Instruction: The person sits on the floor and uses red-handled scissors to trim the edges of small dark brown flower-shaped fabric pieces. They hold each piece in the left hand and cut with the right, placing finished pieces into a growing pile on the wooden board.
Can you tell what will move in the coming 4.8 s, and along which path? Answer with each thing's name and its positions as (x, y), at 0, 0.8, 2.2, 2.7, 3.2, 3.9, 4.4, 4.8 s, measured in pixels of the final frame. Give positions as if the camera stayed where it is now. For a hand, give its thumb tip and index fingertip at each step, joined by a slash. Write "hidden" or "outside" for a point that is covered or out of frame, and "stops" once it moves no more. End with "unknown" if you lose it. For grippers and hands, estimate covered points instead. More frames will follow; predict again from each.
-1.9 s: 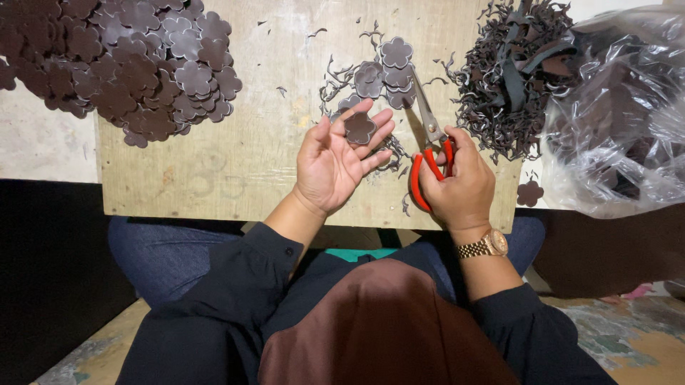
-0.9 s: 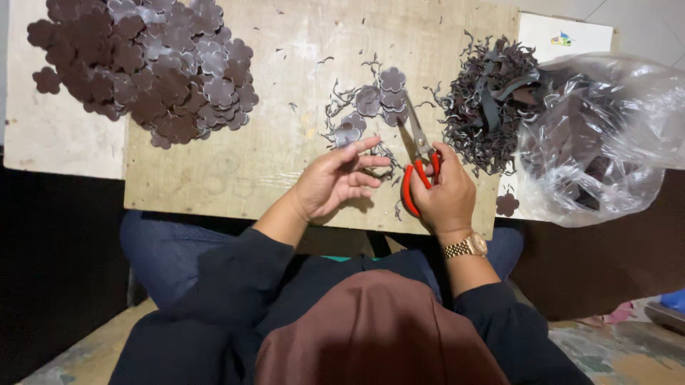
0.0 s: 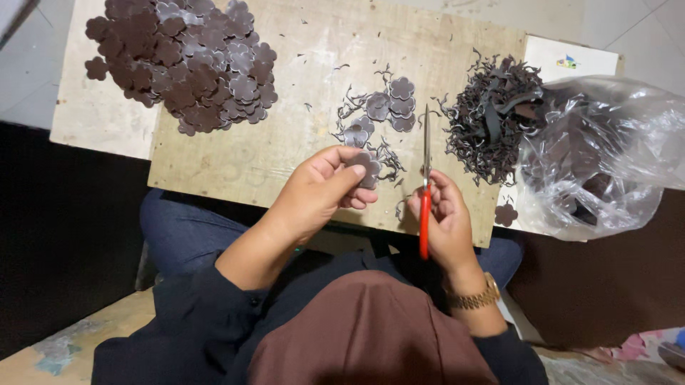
red-handled scissors: (426, 182) (390, 215) (393, 225) stops
dark brown fabric flower: (364, 170) (367, 170) (370, 180) (367, 183) (368, 187) (370, 190) (374, 200) (378, 199)
left hand: (356, 170)/(367, 162) (369, 179)/(365, 162) (372, 188)/(366, 173) (368, 191)/(364, 179) (370, 194)/(364, 185) (373, 197)/(370, 190) (374, 204)/(375, 206) (376, 198)/(377, 200)
right hand: (412, 202)/(426, 172) (398, 246)/(372, 204) (401, 244)/(369, 219) (398, 256)/(365, 217) (395, 250)/(364, 223) (401, 253)/(365, 223) stops

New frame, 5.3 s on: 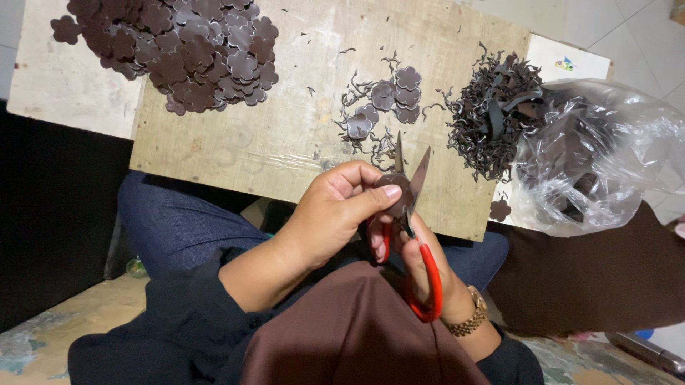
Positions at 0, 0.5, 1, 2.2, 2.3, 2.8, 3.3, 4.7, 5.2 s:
red-handled scissors: (405, 224) (406, 220) (402, 218) (398, 219) (398, 219) (395, 221) (393, 223) stops
dark brown fabric flower: (394, 192) (393, 188) (387, 188) (375, 186) (375, 186) (366, 180) stops
left hand: (390, 190)/(387, 198) (393, 187)/(390, 191) (386, 185)/(388, 186) (379, 184)/(378, 185) (378, 183)/(378, 185) (375, 180)/(373, 180) (373, 180)/(369, 178) (370, 188)/(359, 169) (368, 184)/(358, 167)
right hand: (413, 244)/(376, 216) (413, 234)/(375, 208) (411, 236)/(374, 215) (406, 240)/(372, 215) (405, 238)/(372, 216) (402, 238)/(372, 223) (398, 241)/(370, 227) (400, 249)/(367, 224) (400, 244)/(368, 231)

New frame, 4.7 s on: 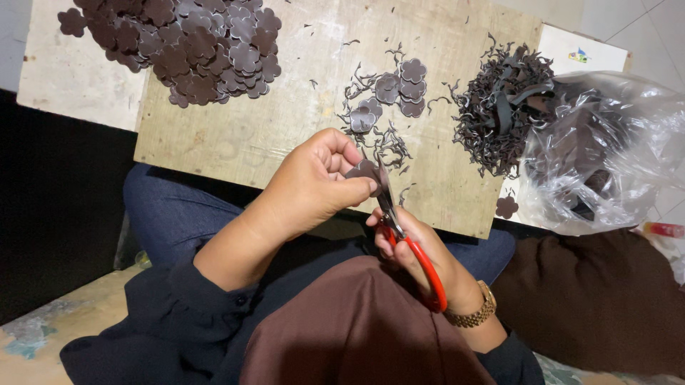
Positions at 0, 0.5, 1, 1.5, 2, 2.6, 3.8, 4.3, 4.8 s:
red-handled scissors: (392, 219) (391, 219) (393, 219) (394, 221) (400, 221) (401, 223) (392, 200) (379, 204) (379, 206)
dark brown fabric flower: (364, 178) (367, 174) (369, 178) (374, 185) (384, 194) (386, 190) (368, 166) (347, 173) (344, 174)
left hand: (371, 183)/(360, 163) (369, 179)/(359, 161) (373, 182)/(361, 163) (380, 188)/(371, 179) (386, 194)/(383, 192) (385, 182)/(382, 189) (363, 160)/(367, 148) (343, 167)/(345, 157) (339, 169)/(343, 160)
right hand: (399, 245)/(368, 219) (400, 239)/(369, 226) (397, 240)/(369, 219) (402, 249)/(366, 214) (414, 249)/(369, 221) (414, 250)/(366, 208) (386, 221)/(371, 196) (368, 231)/(363, 189) (369, 235)/(364, 192)

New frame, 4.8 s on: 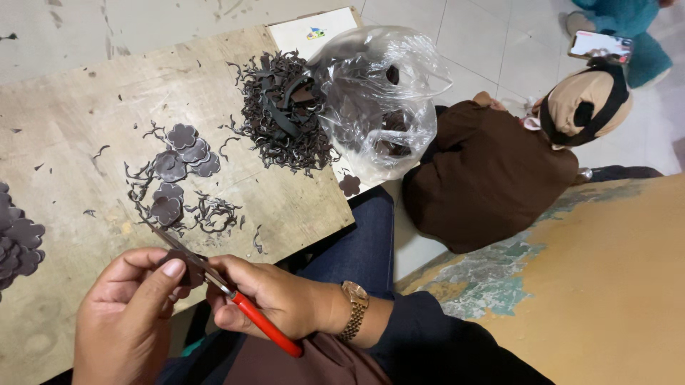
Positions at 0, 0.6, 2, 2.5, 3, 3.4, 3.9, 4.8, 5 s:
red-handled scissors: (217, 281) (258, 272) (253, 263) (253, 262) (211, 227) (214, 218) (214, 218) (241, 264) (239, 263)
dark brown fabric flower: (181, 268) (226, 254) (215, 249) (197, 250) (139, 262) (140, 263) (151, 262) (191, 236) (186, 237)
left hand: (170, 269)/(170, 257) (216, 253)/(220, 250) (208, 244)/(207, 241) (200, 244)/(199, 241) (150, 257)/(147, 248) (149, 264)/(147, 253) (162, 265)/(159, 250) (195, 243)/(190, 236) (192, 243)/(184, 238)
right hand: (216, 320)/(200, 277) (269, 297)/(229, 257) (261, 283)/(239, 276) (261, 280)/(243, 275) (219, 256)/(225, 204) (238, 222)/(221, 190) (242, 215)/(226, 191) (243, 294)/(215, 256) (239, 289)/(213, 260)

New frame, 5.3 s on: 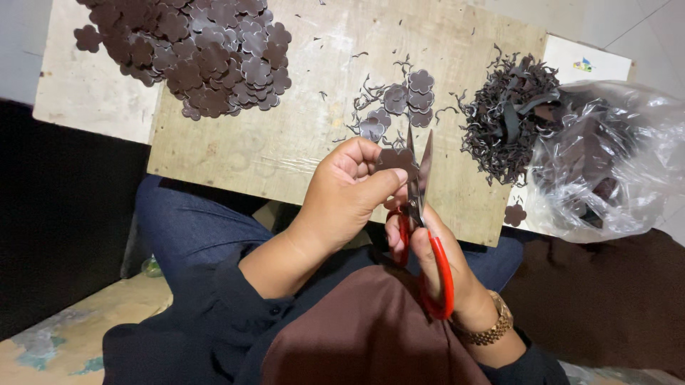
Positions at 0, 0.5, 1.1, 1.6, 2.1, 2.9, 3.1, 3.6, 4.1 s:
dark brown fabric flower: (395, 165) (396, 167) (399, 167) (399, 168) (398, 168) (402, 178) (404, 183) (408, 188) (419, 186)
left hand: (399, 173)/(393, 164) (397, 176)/(394, 164) (402, 181)/(395, 172) (404, 182)/(393, 172) (404, 180)/(397, 172) (408, 185)/(406, 182) (406, 188)/(403, 188) (409, 193)/(405, 194) (419, 185)/(414, 192)
right hand: (419, 231)/(387, 204) (424, 231)/(393, 214) (421, 248)/(388, 207) (419, 239)/(387, 208) (417, 236)/(387, 213) (425, 247)/(388, 212) (425, 249)/(389, 212) (428, 242)/(392, 221) (429, 236)/(395, 219)

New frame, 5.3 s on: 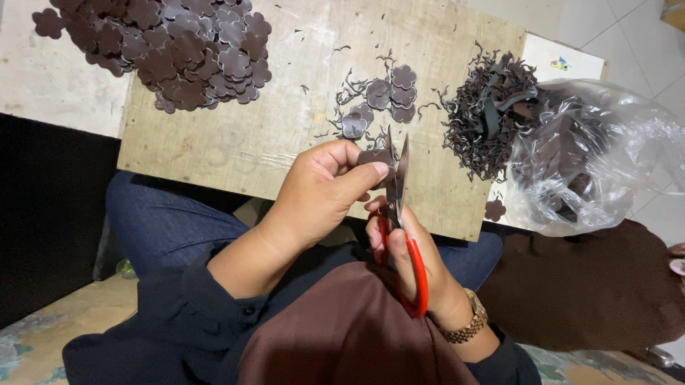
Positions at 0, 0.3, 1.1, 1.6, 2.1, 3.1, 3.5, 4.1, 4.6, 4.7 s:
red-handled scissors: (394, 214) (395, 214) (392, 217) (392, 215) (393, 216) (394, 222) (400, 225) (404, 224) (401, 217) (402, 217)
dark brown fabric flower: (375, 166) (375, 165) (374, 161) (374, 163) (372, 165) (376, 182) (387, 190) (392, 191) (394, 187) (393, 186)
left hand: (380, 168)/(375, 177) (380, 167)/(377, 174) (375, 169)/(367, 151) (378, 171)/(369, 155) (372, 167)/(365, 154) (377, 185)/(368, 176) (384, 193)/(379, 189) (389, 189)/(388, 187) (391, 188)/(381, 191) (391, 187)/(382, 189)
right hand: (395, 231)/(368, 207) (398, 230)/(368, 211) (394, 241)/(365, 204) (393, 233)/(365, 213) (398, 236)/(369, 216) (400, 248)/(364, 213) (411, 253)/(366, 217) (413, 248)/(369, 217) (404, 234)/(371, 207) (404, 232)/(373, 208)

